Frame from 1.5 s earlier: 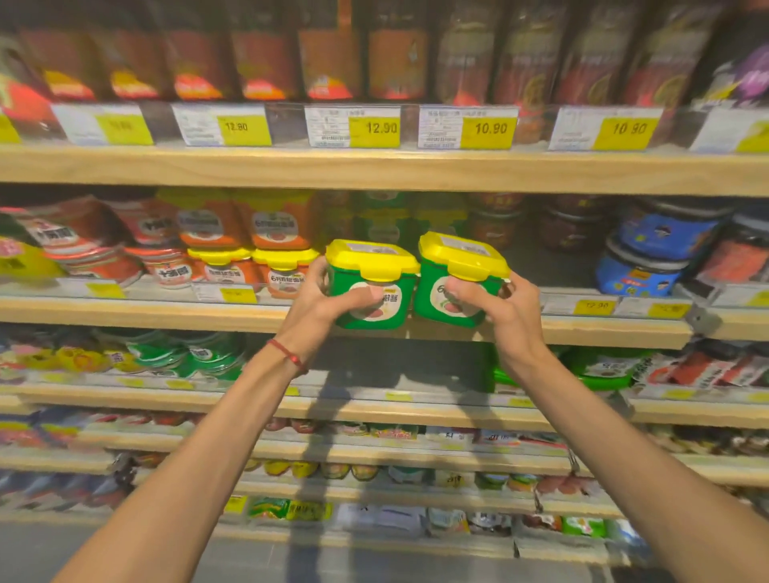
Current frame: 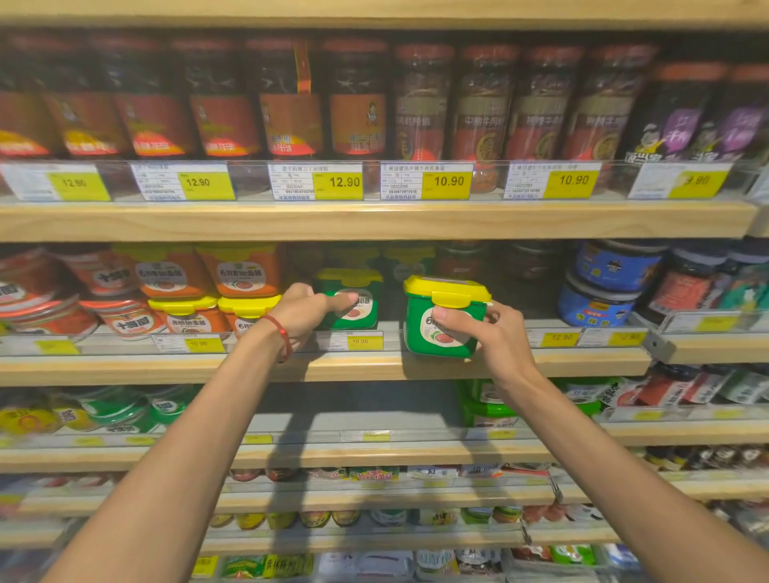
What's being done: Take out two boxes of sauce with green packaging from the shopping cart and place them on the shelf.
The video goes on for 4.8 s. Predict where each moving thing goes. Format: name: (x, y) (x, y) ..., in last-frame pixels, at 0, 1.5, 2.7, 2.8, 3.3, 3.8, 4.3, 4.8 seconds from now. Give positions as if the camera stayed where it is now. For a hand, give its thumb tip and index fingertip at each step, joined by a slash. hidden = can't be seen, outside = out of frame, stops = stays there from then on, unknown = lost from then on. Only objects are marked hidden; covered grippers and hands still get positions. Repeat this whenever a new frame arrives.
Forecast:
green sauce tub with yellow lid: (350, 301) (323, 312) (323, 312) (323, 312) (323, 312) (323, 312) hidden hidden
green sauce tub with yellow lid: (445, 317) (416, 296) (395, 311) (396, 312) (394, 313) (394, 313) hidden hidden
left hand: (358, 296)/(330, 303) (399, 299)/(393, 289) (384, 320)/(365, 305) (381, 324)/(366, 309) (409, 372)/(400, 351) (511, 536)/(480, 498) outside outside
right hand: (441, 314)/(441, 301) (417, 301)/(423, 293) (406, 317)/(428, 317) (409, 321)/(427, 316) (452, 388)/(459, 362) (560, 574)/(582, 539) outside outside

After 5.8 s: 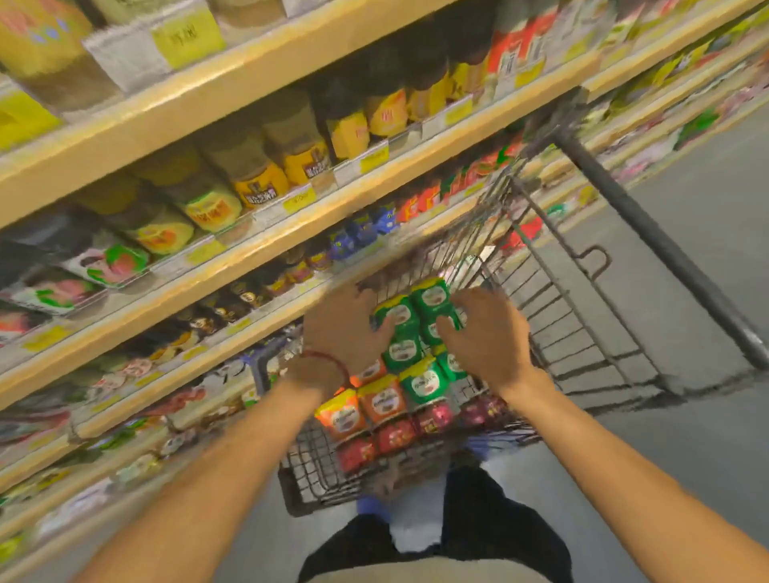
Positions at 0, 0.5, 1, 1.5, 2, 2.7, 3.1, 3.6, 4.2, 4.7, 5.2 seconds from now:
green sauce tub with yellow lid: (396, 316) (396, 316) (395, 314) (390, 326) (376, 353) (352, 442) (254, 577) outside hidden hidden hidden
green sauce tub with yellow lid: (431, 297) (431, 297) (431, 296) (427, 317) (423, 345) (433, 392) (366, 476) outside outside outside outside
left hand: (395, 309)/(368, 306) (405, 305)/(383, 310) (411, 307)/(393, 320) (401, 324)/(393, 321) (388, 357)/(371, 349) (391, 451)/(327, 427) outside/(212, 549) outside unknown
right hand: (438, 311)/(451, 295) (441, 298)/(446, 285) (428, 304)/(439, 303) (422, 333)/(421, 319) (415, 367)/(421, 339) (439, 444)/(424, 379) (383, 557)/(349, 456) outside outside outside outside

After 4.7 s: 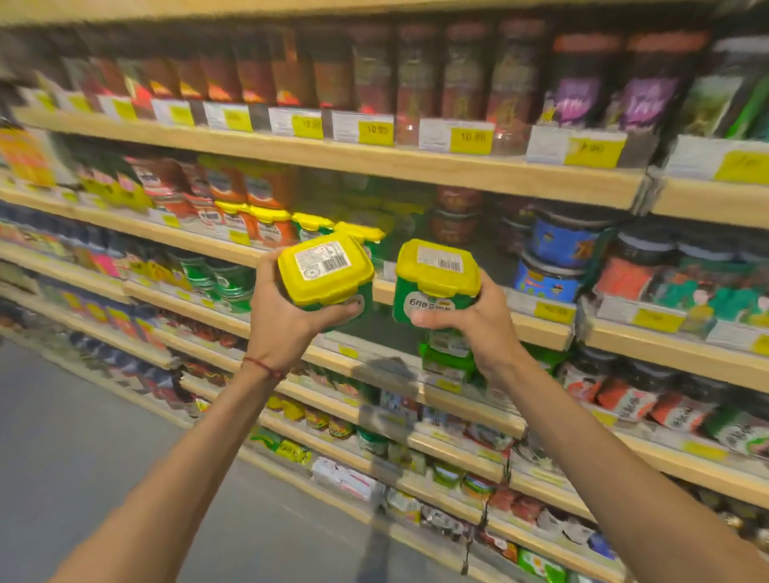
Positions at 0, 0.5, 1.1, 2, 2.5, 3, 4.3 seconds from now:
green sauce tub with yellow lid: (327, 281) (307, 214) (305, 200) (319, 201) (308, 195) (311, 195) (301, 190)
green sauce tub with yellow lid: (436, 284) (375, 228) (338, 220) (355, 227) (352, 226) (349, 230) (347, 199)
left hand: (361, 310)/(308, 257) (317, 242)/(279, 184) (314, 213)/(288, 189) (318, 196)/(297, 188) (308, 190)/(293, 207) (307, 196)/(297, 206) (338, 200)/(331, 193)
right hand: (411, 327)/(435, 275) (352, 261)/(404, 221) (321, 257)/(374, 210) (336, 261)/(386, 222) (333, 260)/(383, 221) (330, 261)/(379, 225) (368, 215)/(371, 219)

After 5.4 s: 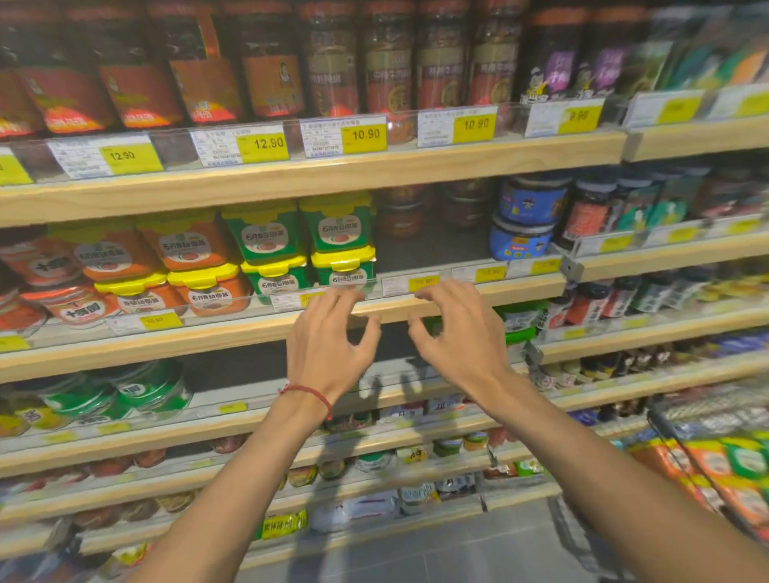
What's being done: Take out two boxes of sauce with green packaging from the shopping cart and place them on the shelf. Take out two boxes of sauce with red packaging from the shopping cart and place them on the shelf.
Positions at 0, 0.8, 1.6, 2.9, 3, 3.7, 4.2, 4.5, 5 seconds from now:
red sauce jar with clear lid: hidden hidden (731, 559) (731, 559) (731, 559) (754, 574) (763, 572) stops
purple sauce jar with clear lid: hidden hidden (765, 560) (765, 560) (765, 560) outside outside outside outside
left hand: (374, 312)/(363, 301) (609, 503)/(580, 467) outside outside outside outside/(763, 546) outside outside outside/(761, 539)
right hand: (415, 318)/(420, 301) (663, 538)/(691, 515) outside outside outside outside outside outside outside

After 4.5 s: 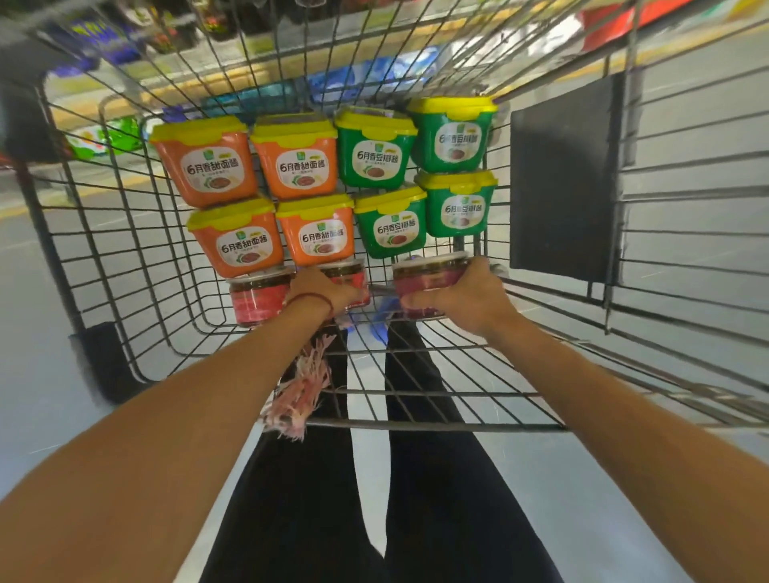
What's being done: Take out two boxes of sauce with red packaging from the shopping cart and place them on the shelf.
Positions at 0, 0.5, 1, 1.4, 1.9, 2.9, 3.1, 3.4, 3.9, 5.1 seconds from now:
red sauce jar with clear lid: (344, 284) (345, 286) (317, 282) (42, 412) hidden hidden hidden hidden hidden hidden
purple sauce jar with clear lid: (429, 284) (429, 274) (433, 272) (357, 280) hidden hidden hidden hidden hidden hidden
left hand: (373, 289)/(329, 280) (376, 288)/(318, 274) (379, 340)/(324, 296) outside unknown
right hand: (408, 301)/(444, 270) (401, 295)/(440, 254) (407, 342)/(437, 297) outside/(377, 344) unknown

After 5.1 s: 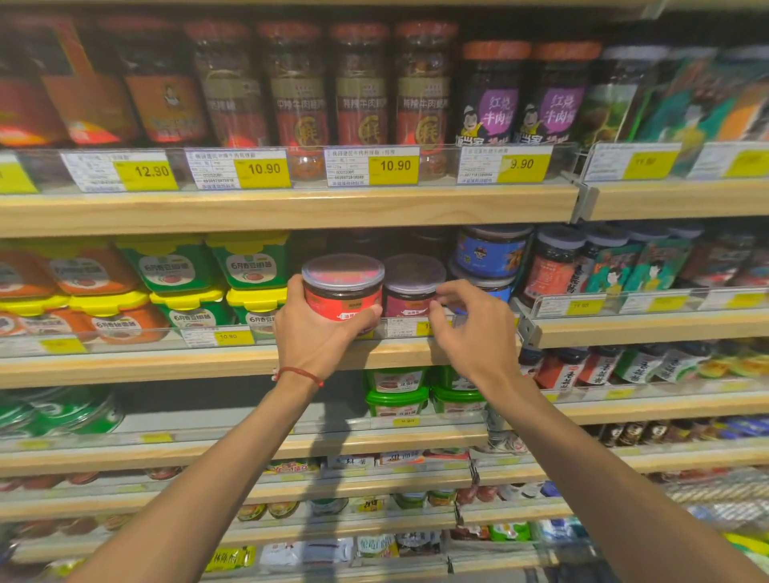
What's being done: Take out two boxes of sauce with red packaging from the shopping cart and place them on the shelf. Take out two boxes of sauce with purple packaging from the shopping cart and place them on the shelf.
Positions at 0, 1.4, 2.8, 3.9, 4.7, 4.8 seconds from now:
red sauce jar with clear lid: (344, 290) (349, 289) (345, 288) (347, 310) hidden hidden
left hand: (381, 307)/(326, 276) (373, 291)/(332, 297) (354, 309)/(328, 298) (542, 504)/(518, 472) outside outside
right hand: (434, 301)/(437, 292) (382, 316)/(367, 292) (375, 322)/(373, 318) (595, 549)/(606, 522) outside outside

